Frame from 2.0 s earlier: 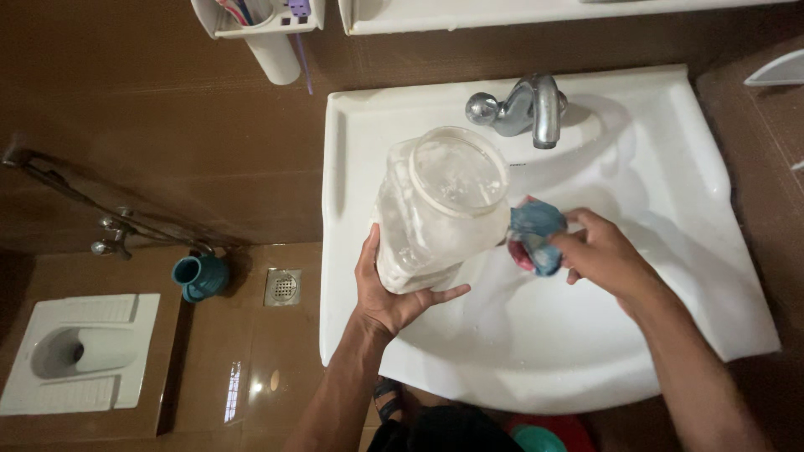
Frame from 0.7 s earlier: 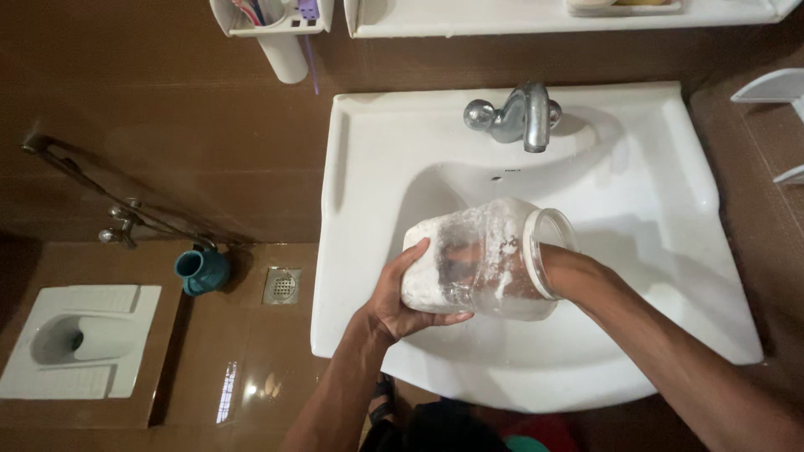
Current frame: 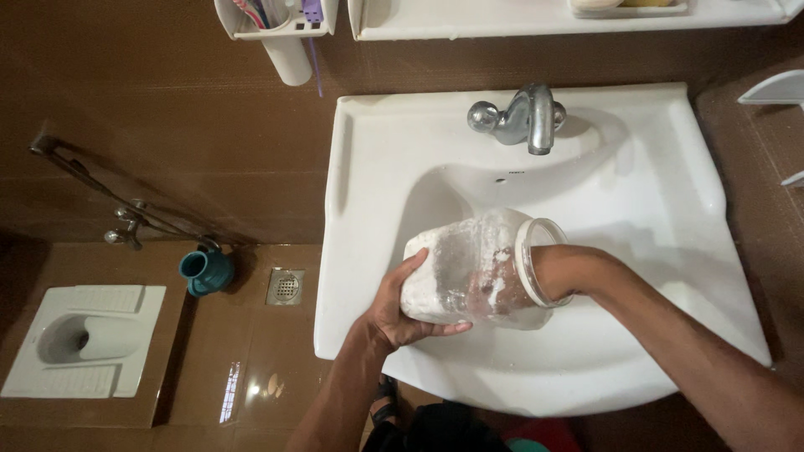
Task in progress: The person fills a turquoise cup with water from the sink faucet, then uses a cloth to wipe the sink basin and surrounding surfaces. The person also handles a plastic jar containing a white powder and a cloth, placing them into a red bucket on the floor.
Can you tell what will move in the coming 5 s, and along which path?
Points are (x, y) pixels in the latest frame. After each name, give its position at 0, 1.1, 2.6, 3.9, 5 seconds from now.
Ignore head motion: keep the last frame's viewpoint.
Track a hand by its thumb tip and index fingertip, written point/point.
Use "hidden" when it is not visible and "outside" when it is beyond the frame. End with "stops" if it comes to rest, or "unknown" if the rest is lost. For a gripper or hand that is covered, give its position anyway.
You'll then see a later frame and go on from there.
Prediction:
clear plastic jar of white powder: (481, 269) (379, 219) (366, 203) (561, 219) (632, 195)
left hand: (424, 250)/(452, 254) (315, 237)/(357, 228) (307, 227)/(350, 216) (505, 196)/(530, 207) (588, 153)/(600, 177)
right hand: (503, 314)/(484, 298) (475, 111)/(474, 100) (432, 196)/(418, 192) (635, 366)/(619, 365) (793, 315)/(801, 315)

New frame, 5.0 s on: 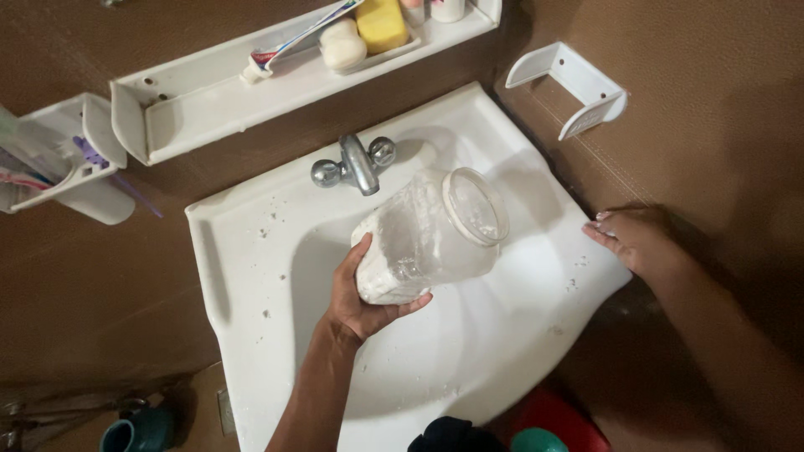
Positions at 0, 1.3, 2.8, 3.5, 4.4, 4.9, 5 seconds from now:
clear plastic jar of white powder: (427, 237) (429, 245) (426, 255) (408, 265) stops
left hand: (367, 236)/(399, 234) (375, 244)/(406, 244) (370, 258)/(401, 257) (352, 266)/(383, 266) stops
right hand: (602, 220)/(606, 216) (484, 228)/(478, 225) (467, 211)/(454, 209) (491, 149)/(488, 154) (441, 131)/(437, 131) (428, 128)/(423, 123) (428, 130)/(423, 128)

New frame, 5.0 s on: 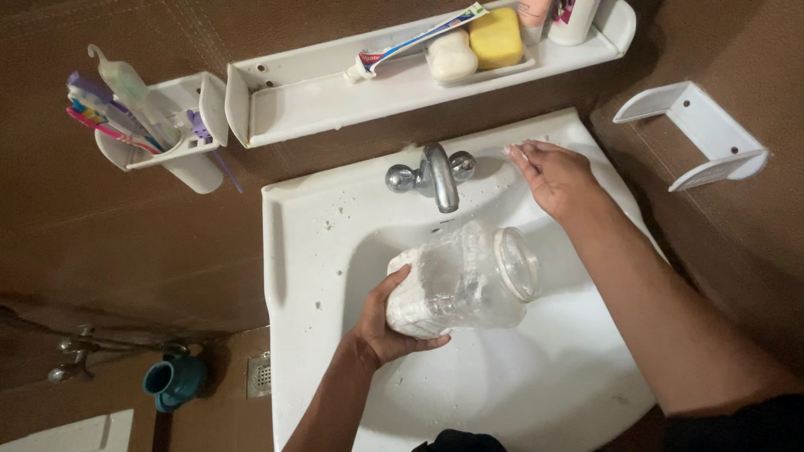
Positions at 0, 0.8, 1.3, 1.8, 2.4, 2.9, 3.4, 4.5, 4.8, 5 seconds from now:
clear plastic jar of white powder: (460, 277) (431, 288) (393, 261) (398, 266) (398, 270) (404, 266) (408, 263) (428, 284) (416, 276) (409, 279)
blue and pink cloth: hidden (513, 294) (513, 294) (513, 294) (513, 294) (513, 294) (513, 294) (513, 294) (506, 286) (496, 286)
left hand: (403, 265)/(433, 272) (375, 273)/(406, 275) (335, 273)/(376, 267) (339, 275)/(379, 266) (336, 277)/(375, 266) (345, 273)/(380, 264) (346, 268)/(384, 261) (368, 273)/(394, 271) (346, 269)/(379, 262) (337, 274)/(369, 270)
right hand: (530, 146)/(524, 142) (510, 240)/(505, 244) (495, 267)/(488, 268) (569, 289)/(570, 285) (600, 197)/(597, 173) (511, 230)/(498, 222) (503, 240)/(512, 220) (492, 246)/(488, 246) (476, 298)/(495, 266) (484, 303)/(488, 267)

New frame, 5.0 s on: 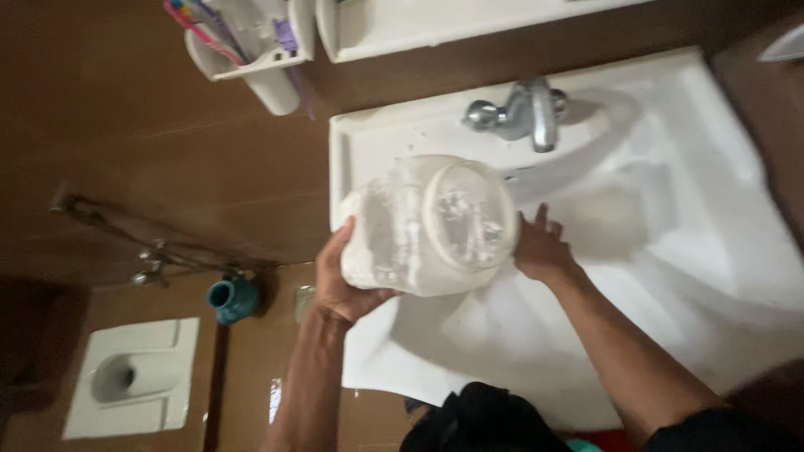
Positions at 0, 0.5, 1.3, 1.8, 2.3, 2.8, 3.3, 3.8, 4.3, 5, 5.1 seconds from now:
clear plastic jar of white powder: (428, 227) (444, 224) (442, 228) (471, 248) (452, 234) (432, 211) (437, 217) (454, 215) (488, 223) (596, 449) outside
blue and pink cloth: (523, 239) (505, 236) (499, 195) (451, 247) (557, 212) (554, 248) (538, 220) hidden hidden (443, 233) (443, 233)
left hand: (351, 221)/(388, 217) (365, 208)/(405, 209) (382, 215)/(411, 218) (408, 218)/(436, 224) (386, 221)/(420, 223) (362, 213)/(407, 211) (367, 217)/(407, 215) (382, 208)/(423, 209) (416, 204)/(466, 211) (522, 269)/(540, 295) (536, 290)/(552, 309)
right hand: (514, 255)/(521, 217) (515, 240)/(522, 234) (508, 202)/(505, 196) (482, 248)/(474, 243) (564, 183)/(542, 178) (540, 218)/(541, 227) (549, 192)/(541, 192) (509, 180)/(525, 162) (497, 246)/(583, 169) outside/(740, 437) outside

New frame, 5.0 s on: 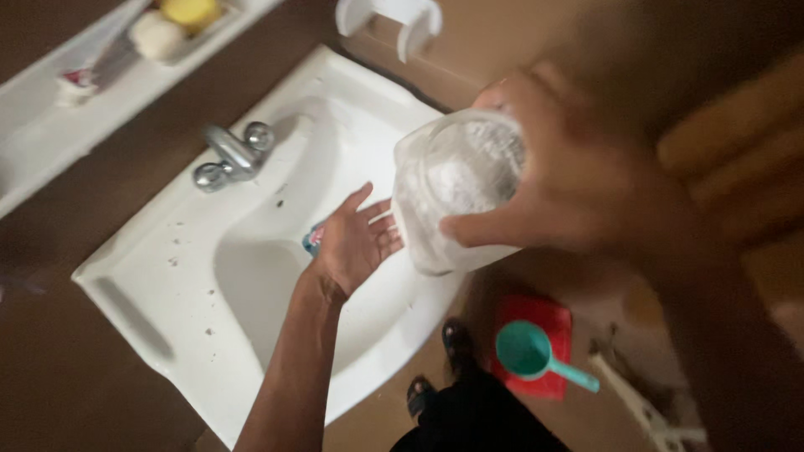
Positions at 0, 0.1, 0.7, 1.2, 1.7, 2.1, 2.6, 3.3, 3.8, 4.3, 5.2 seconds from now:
clear plastic jar of white powder: (460, 191) (485, 199) (610, 315) (677, 301) (632, 304) (612, 283) (569, 273) (566, 279) (540, 274) (529, 272) (529, 272)
left hand: (370, 187)/(403, 203) (389, 189)/(416, 204) (521, 269)/(531, 265) (602, 324)/(587, 323) (590, 322)/(583, 328) (587, 324)/(586, 327) (554, 338)/(551, 338) (530, 306)/(529, 304) (540, 249)/(535, 227) (258, 179)/(294, 165) outside/(4, 141)
right hand: (464, 237)/(491, 113) (483, 249)/(518, 128) (614, 347)/(649, 272) (668, 338)/(712, 254) (627, 329)/(663, 273) (606, 310)/(634, 256) (572, 295)/(589, 256) (563, 282)/(571, 253) (549, 251)/(551, 232) (372, 135)/(381, 128) outside/(26, 106)

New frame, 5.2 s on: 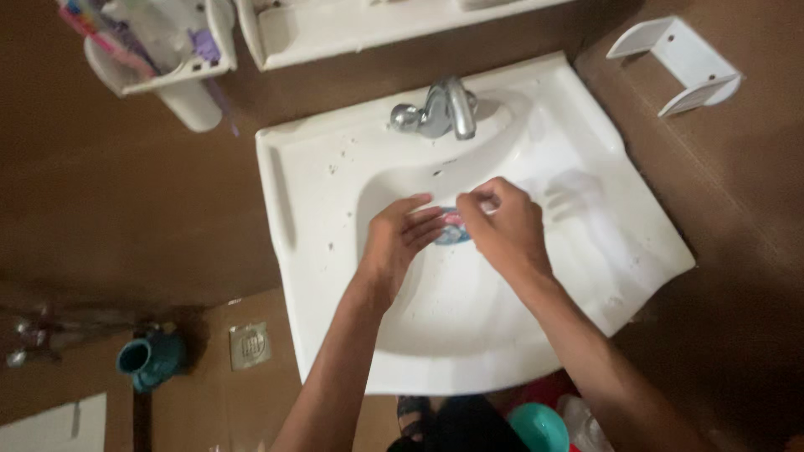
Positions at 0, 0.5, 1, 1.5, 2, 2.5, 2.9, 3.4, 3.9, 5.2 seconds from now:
blue and pink cloth: (451, 226) (441, 206) (421, 210) (412, 186) (413, 182) (411, 182) (414, 183) (417, 184) (418, 190) (403, 195)
round chrome faucet knob: (471, 103) (471, 103) (471, 103) (425, 122) (407, 121) (407, 122) (411, 120) (414, 125) (410, 111) (420, 106)
left hand: (412, 202)/(429, 201) (381, 200)/(392, 207) (399, 199)/(392, 209) (404, 166)/(408, 172) (396, 160)/(409, 165) (381, 160)/(407, 161) (386, 162)/(411, 164) (397, 165)/(413, 168) (406, 171)/(414, 170) (385, 173)/(392, 180)
right hand: (466, 203)/(473, 208) (455, 205)/(456, 203) (422, 202)/(424, 207) (410, 121)/(422, 132) (401, 133)/(413, 139) (403, 133)/(402, 134) (415, 152)/(404, 134) (412, 134)/(413, 142) (409, 123)/(413, 125) (412, 102)/(419, 116)

